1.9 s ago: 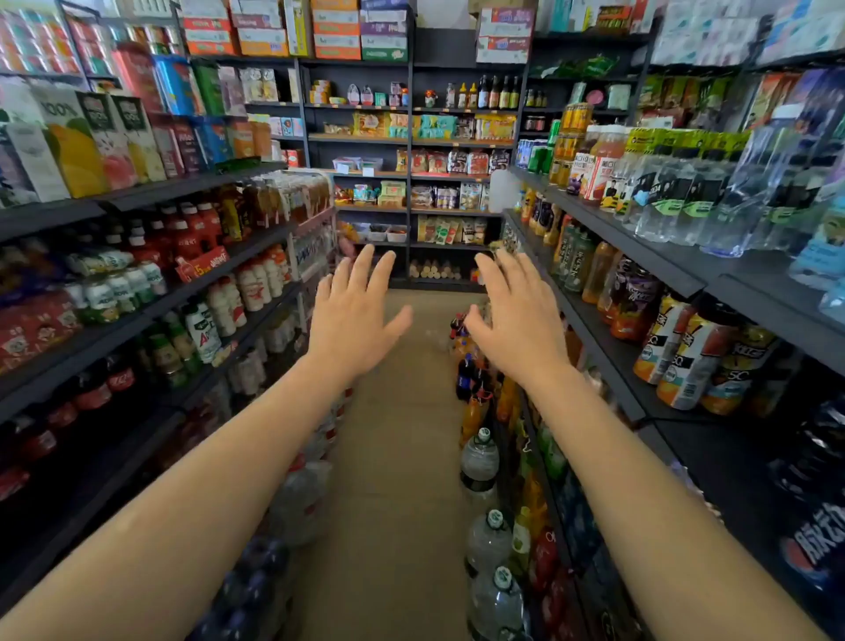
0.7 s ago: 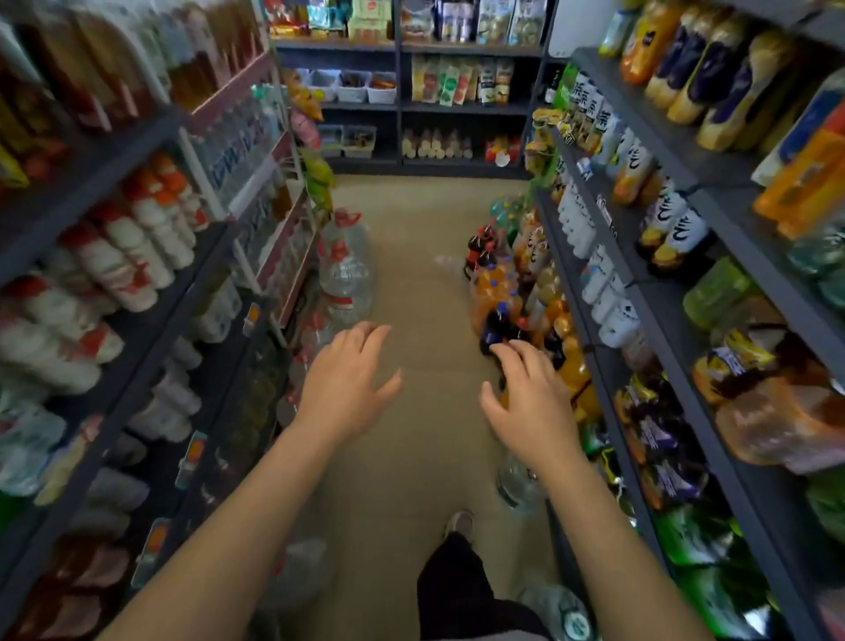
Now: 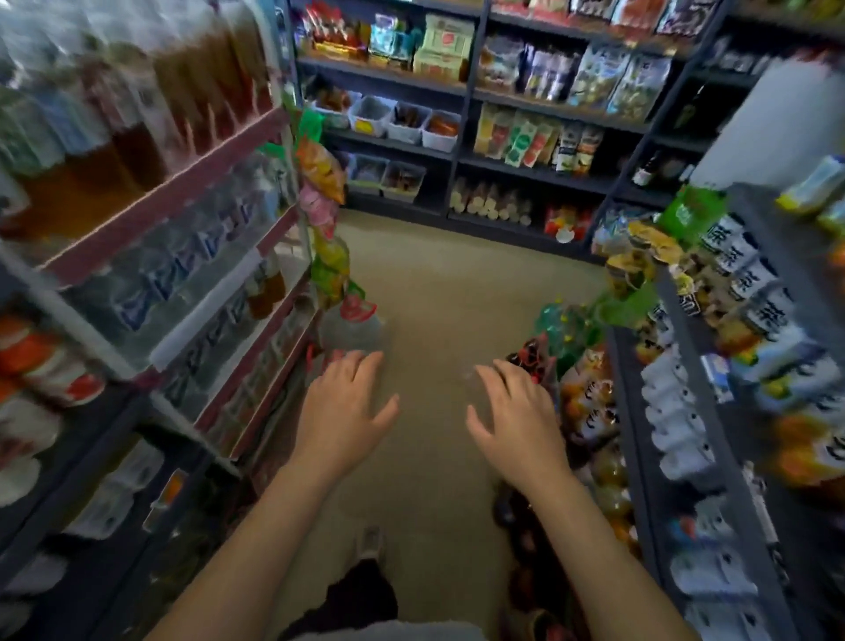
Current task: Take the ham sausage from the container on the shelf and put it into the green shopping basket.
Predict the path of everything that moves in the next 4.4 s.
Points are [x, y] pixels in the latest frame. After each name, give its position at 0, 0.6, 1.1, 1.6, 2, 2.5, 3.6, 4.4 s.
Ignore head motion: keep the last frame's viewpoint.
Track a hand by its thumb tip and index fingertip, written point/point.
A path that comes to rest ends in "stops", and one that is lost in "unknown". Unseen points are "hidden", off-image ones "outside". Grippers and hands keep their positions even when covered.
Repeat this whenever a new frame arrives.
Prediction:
left hand: [397, 396]/[376, 353] [474, 181]/[466, 161] [443, 98]/[432, 87] [402, 27]/[395, 21] outside outside outside outside
right hand: [470, 406]/[481, 366] [523, 184]/[533, 169] [481, 101]/[482, 92] [425, 27]/[426, 23] outside outside outside outside

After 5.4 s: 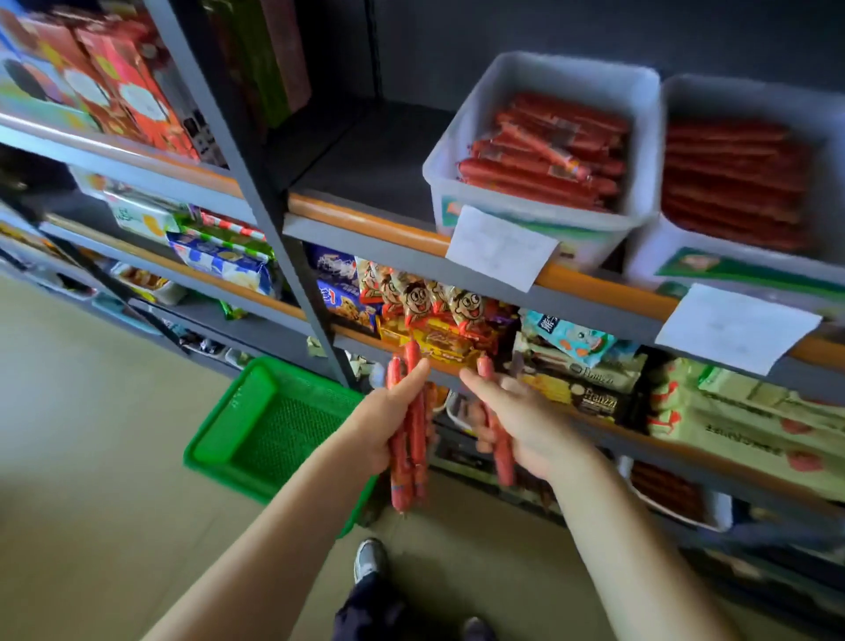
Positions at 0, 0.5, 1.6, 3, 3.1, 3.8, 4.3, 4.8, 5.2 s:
pair of red ham sausages: [498, 423] [406, 446] [356, 476] stops
pair of red ham sausages: [408, 426] [357, 455] [263, 476] [269, 410] [270, 404] [278, 408] [268, 403] stops
left hand: [436, 362]/[430, 404] [388, 415]/[395, 427] [277, 457]/[281, 455] [238, 421]/[218, 405] [243, 433]/[217, 408] [244, 435]/[225, 407] [225, 319]/[240, 313] [475, 204]/[466, 170] [470, 179]/[461, 149]
right hand: [459, 370]/[463, 390] [378, 433]/[370, 429] [340, 470]/[343, 461] [286, 413]/[287, 411] [285, 408]/[287, 406] [300, 410]/[302, 416] [247, 313]/[243, 312] [576, 183]/[567, 168] [514, 159]/[546, 130]

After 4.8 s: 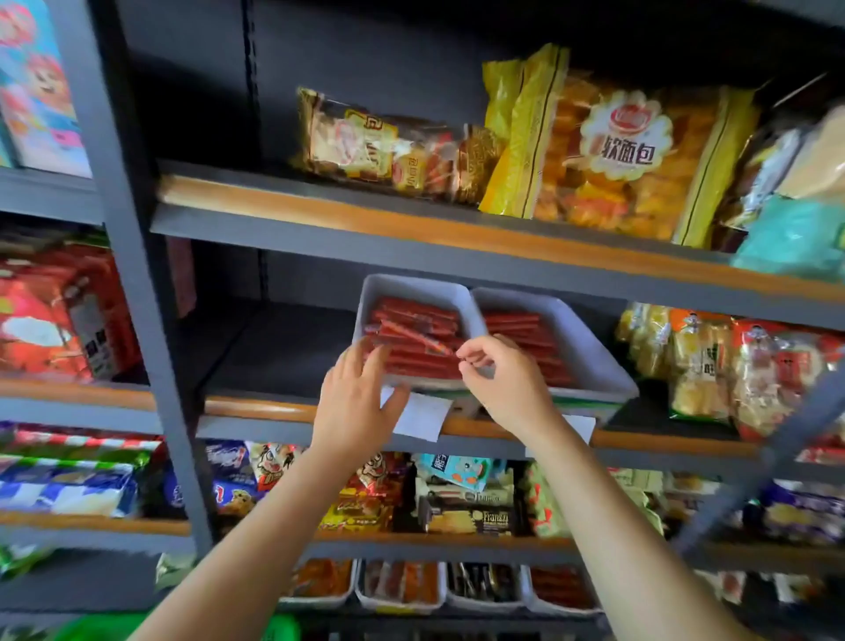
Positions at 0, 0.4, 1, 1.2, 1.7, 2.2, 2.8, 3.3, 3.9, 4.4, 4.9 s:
red ham sausage: hidden hidden hidden hidden [406, 313] [244, 496] outside outside hidden hidden outside
pair of red ham sausages: hidden hidden [407, 347] [406, 346] [388, 327] [216, 538] outside outside outside outside outside
left hand: [403, 386]/[385, 361] [393, 369]/[373, 346] [391, 369]/[368, 341] [392, 368]/[370, 340] [366, 359]/[363, 343] [219, 508]/[244, 504] outside outside outside outside outside
right hand: [464, 366]/[457, 358] [406, 347]/[418, 325] [402, 363]/[420, 365] [401, 366]/[424, 365] [389, 357]/[411, 344] [228, 514]/[226, 525] outside outside outside outside outside

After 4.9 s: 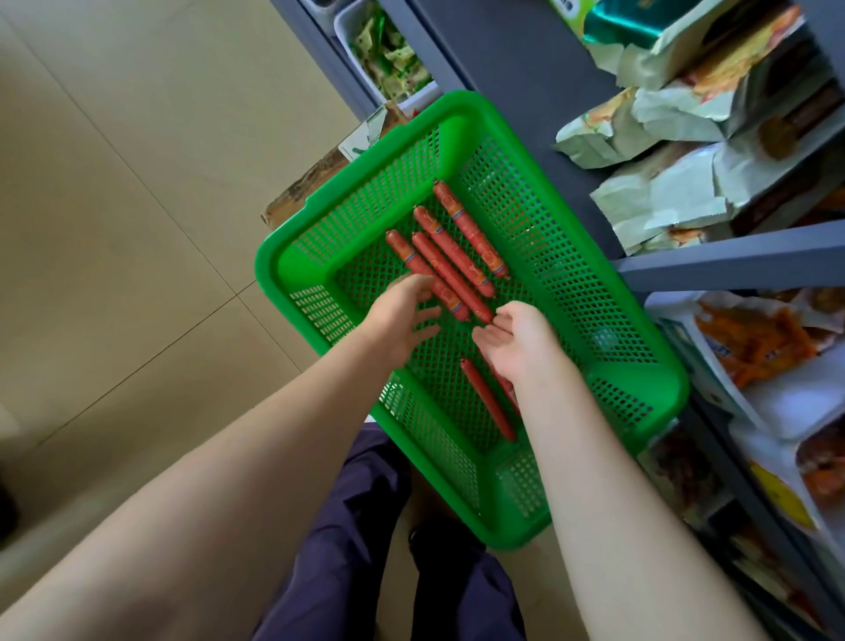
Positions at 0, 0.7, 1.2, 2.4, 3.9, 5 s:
pair of red ham sausages: hidden hidden hidden outside outside [506, 351]
left hand: [435, 279]/[439, 279] [498, 300]/[520, 291] unknown
right hand: [497, 313]/[484, 316] [601, 309]/[599, 283] unknown

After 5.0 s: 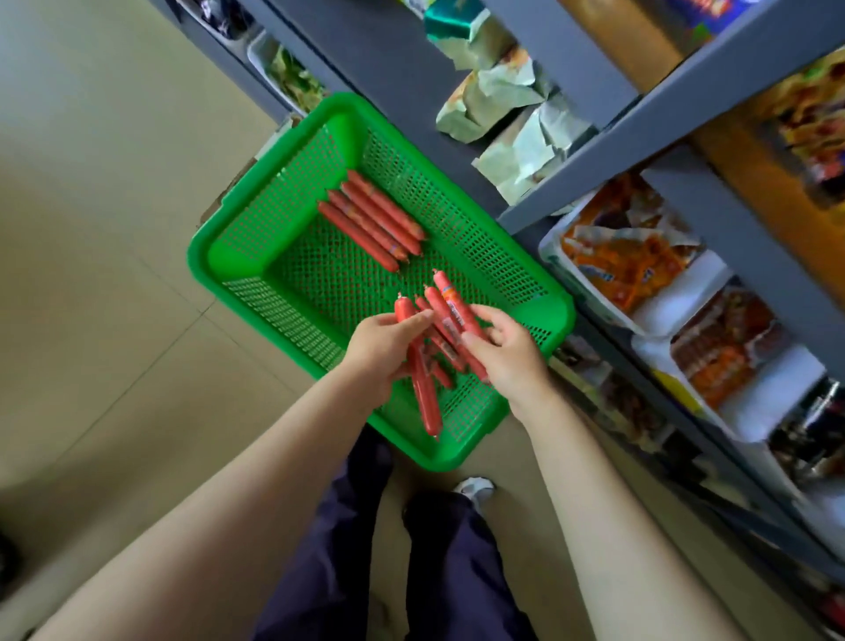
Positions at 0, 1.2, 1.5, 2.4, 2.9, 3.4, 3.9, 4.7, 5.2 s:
red ham sausage: [417, 366] [408, 350] [378, 295] [342, 239] stops
left hand: [434, 316]/[433, 326] [406, 308]/[408, 315] [374, 260]/[371, 265] [315, 336]/[281, 304] unknown
right hand: [462, 340]/[459, 313] [438, 317]/[434, 321] [392, 340]/[390, 329] [373, 282]/[386, 275] unknown

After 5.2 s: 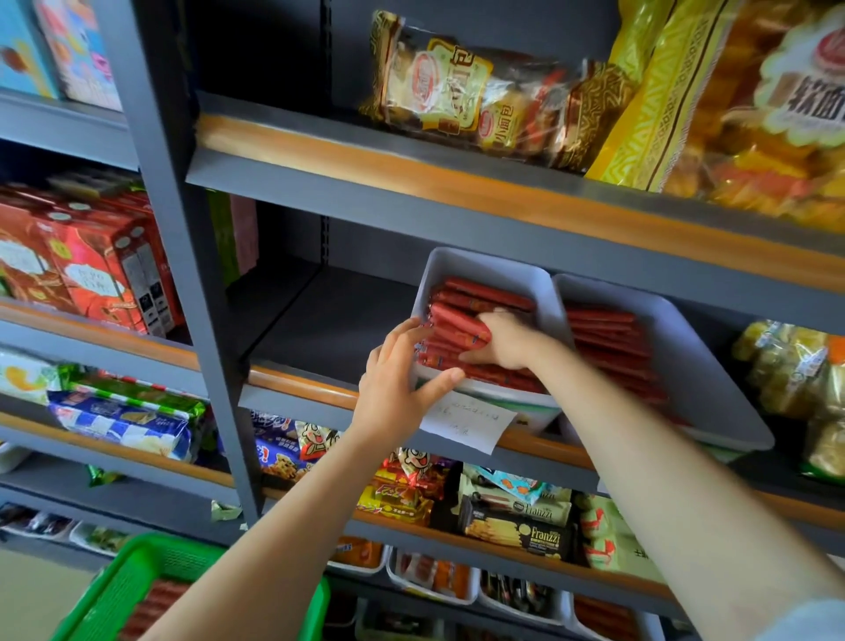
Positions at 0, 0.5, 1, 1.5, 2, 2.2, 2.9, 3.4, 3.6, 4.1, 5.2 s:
bunch of red ham sausages: [462, 326] [476, 332] [329, 455] [254, 500] [218, 498] [199, 532] outside outside [70, 630] hidden hidden
left hand: [467, 366]/[434, 327] [448, 359]/[443, 353] [306, 418]/[322, 429] [220, 463]/[237, 466] [187, 472]/[209, 480] [192, 499]/[208, 504] outside outside [108, 616]/[108, 599] [360, 361]/[373, 353] [463, 370]/[427, 322]
right hand: [452, 362]/[472, 333] [479, 368]/[493, 352] [309, 446]/[311, 437] [238, 488]/[231, 495] [228, 460]/[232, 453] [184, 546]/[190, 506] outside outside [147, 598]/[129, 599] [400, 309]/[384, 313] [456, 381]/[476, 371]

